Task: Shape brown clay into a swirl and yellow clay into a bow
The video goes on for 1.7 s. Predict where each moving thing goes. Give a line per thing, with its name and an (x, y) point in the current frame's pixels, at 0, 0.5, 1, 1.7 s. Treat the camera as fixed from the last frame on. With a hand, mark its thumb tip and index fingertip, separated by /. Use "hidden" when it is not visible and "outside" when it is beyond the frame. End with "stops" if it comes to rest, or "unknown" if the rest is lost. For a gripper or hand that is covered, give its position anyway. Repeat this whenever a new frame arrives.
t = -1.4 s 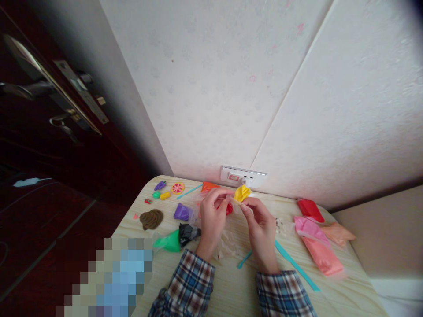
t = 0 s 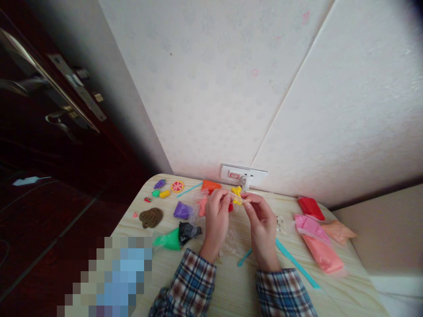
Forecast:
yellow clay lump: (237, 195) (234, 199) (235, 207) (244, 212)
small clear plastic bag: (237, 197) (235, 201) (238, 206) (245, 210)
left hand: (230, 196)/(234, 199) (228, 196)/(232, 199) (235, 198)/(239, 201) (242, 200)/(238, 207)
right hand: (246, 203)/(243, 201) (241, 206)/(238, 206) (245, 206)/(241, 211) (255, 205)/(252, 211)

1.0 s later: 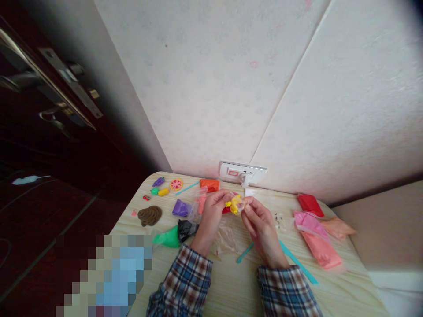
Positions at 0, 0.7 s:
yellow clay lump: (234, 204) (243, 209)
right hand: (244, 203)/(239, 208) (254, 202)/(251, 208)

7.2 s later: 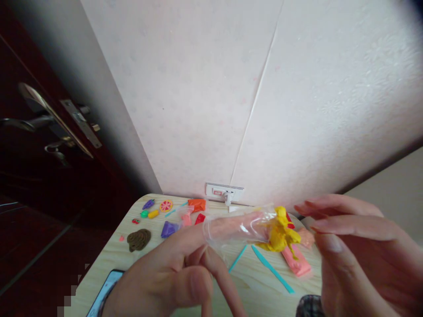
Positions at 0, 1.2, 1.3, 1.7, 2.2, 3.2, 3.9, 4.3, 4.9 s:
yellow clay lump: (281, 232) (271, 220) (276, 226) (303, 217) (285, 211) (258, 232) (305, 227) (301, 217) (265, 231)
small clear plastic bag: (241, 227) (229, 215) (233, 219) (199, 190) (223, 199) (233, 205) (239, 203) (231, 194) (225, 200)
left hand: (210, 276)/(252, 220) (217, 238)/(248, 195) (215, 242)/(252, 199) (140, 200)/(202, 168) (223, 236)/(228, 177) (244, 257)/(232, 181) (239, 251)/(238, 183) (213, 198)/(231, 186) (216, 195)/(222, 216)

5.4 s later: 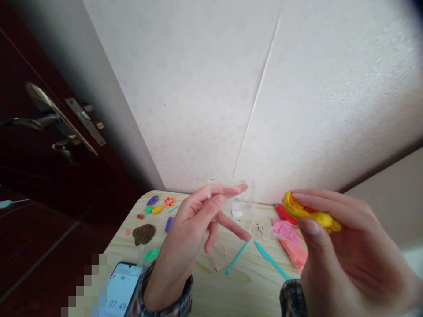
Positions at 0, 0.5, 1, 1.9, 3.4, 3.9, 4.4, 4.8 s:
yellow clay lump: (311, 214) (294, 224) (299, 213) (301, 210) (281, 205) (309, 202) (272, 216) (266, 218)
small clear plastic bag: (233, 194) (239, 195) (234, 195) (238, 197) (245, 205) (252, 200) (248, 197) (243, 199)
left hand: (228, 194)/(241, 196) (247, 210)/(261, 195) (234, 196)/(247, 189) (235, 197)/(256, 196) (249, 216)/(266, 206) (255, 223)/(257, 187) (252, 231)/(235, 176) (254, 238)/(239, 176)
right hand: (292, 215)/(294, 202) (282, 232)/(276, 217) (285, 219)/(307, 194) (287, 216)/(302, 202) (268, 211)/(271, 195) (294, 207)/(315, 191) (263, 221)/(263, 209) (257, 223)/(253, 212)

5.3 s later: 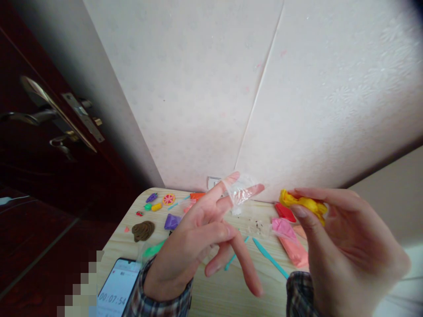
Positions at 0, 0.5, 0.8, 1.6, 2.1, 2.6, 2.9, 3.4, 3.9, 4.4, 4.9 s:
yellow clay lump: (304, 204) (304, 207) (280, 194) (258, 212) (231, 210) (221, 207) (224, 211) (228, 214) (229, 215) (229, 213) (230, 217)
small clear plastic bag: (241, 189) (244, 198) (225, 198) (224, 240) stops
left hand: (242, 227)/(235, 171) (242, 208)/(251, 185) (222, 196)/(222, 203) (218, 203)/(221, 198) (230, 205)/(234, 202) (223, 208)/(221, 201) (227, 208)/(223, 209) (229, 211)/(224, 220) (225, 211)/(225, 223) (230, 214)/(227, 222) (228, 213)/(226, 231)
right hand: (291, 206)/(299, 195) (292, 208)/(303, 193) (286, 192)/(275, 185) (267, 208)/(258, 192) (239, 210)/(247, 190) (236, 217)/(235, 197) (226, 217)/(229, 207) (226, 219)/(228, 228) (233, 217)/(233, 232) (240, 216)/(229, 229) (230, 220)/(228, 224)

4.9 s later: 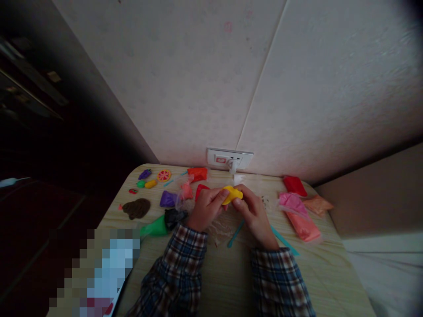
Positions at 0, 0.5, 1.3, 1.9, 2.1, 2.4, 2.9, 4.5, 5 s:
left hand: (229, 189)/(226, 209) (229, 187)/(231, 187) (232, 188)/(234, 182) (239, 195)/(244, 186) (241, 199)/(243, 187) (233, 191)/(233, 187) (225, 179)/(241, 183) (219, 185)/(243, 168) (204, 172)/(229, 156)
right hand: (231, 197)/(229, 201) (234, 193)/(235, 208) (259, 190)/(242, 180) (244, 194)/(251, 164) (246, 194)/(246, 165) (233, 209)/(226, 173) (232, 194)/(227, 182) (191, 221)/(200, 177) (193, 210)/(201, 167)

